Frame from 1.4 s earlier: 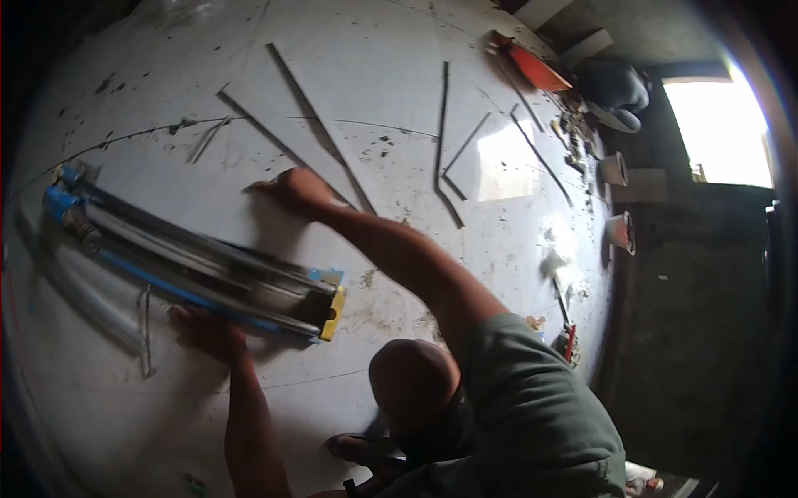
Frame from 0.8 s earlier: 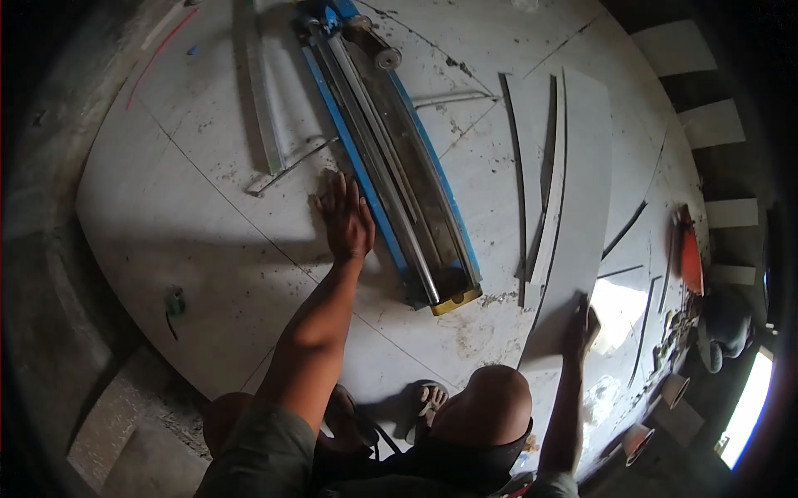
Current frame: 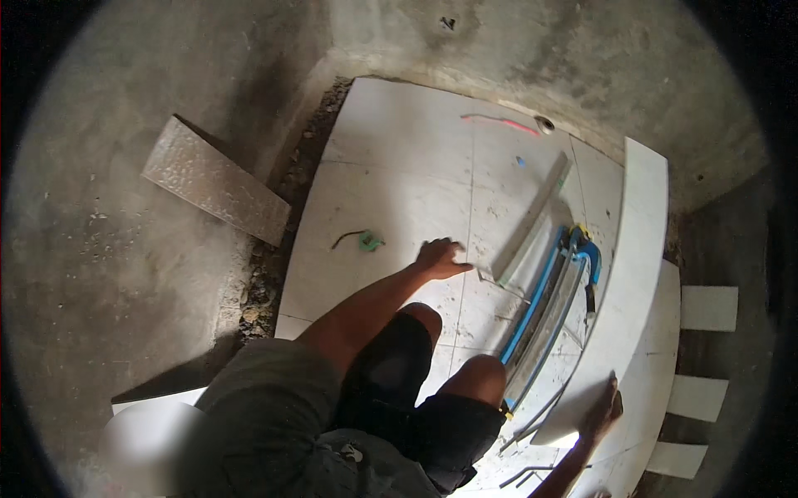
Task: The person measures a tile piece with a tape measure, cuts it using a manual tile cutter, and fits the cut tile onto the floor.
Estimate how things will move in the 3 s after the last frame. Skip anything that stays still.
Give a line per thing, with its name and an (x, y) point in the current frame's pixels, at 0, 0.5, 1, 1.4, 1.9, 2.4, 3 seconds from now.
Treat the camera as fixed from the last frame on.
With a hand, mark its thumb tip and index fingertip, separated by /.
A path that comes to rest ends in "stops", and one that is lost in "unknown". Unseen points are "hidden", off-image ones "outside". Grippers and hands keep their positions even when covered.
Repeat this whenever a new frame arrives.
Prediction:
long white cut tile: (627, 293) (463, 177) (354, 132) (334, 132) (312, 133) (307, 130) (304, 129)
left hand: (464, 267)/(453, 253) (332, 235)/(323, 224) (332, 237)/(322, 221) (338, 239)/(329, 225) (334, 245)/(324, 231) stops
right hand: (612, 380)/(600, 379) (492, 215)/(493, 229) (367, 151)/(370, 160) (343, 149)/(350, 152) (323, 140)/(325, 149) (314, 141)/(318, 147) (312, 144)/(315, 146)

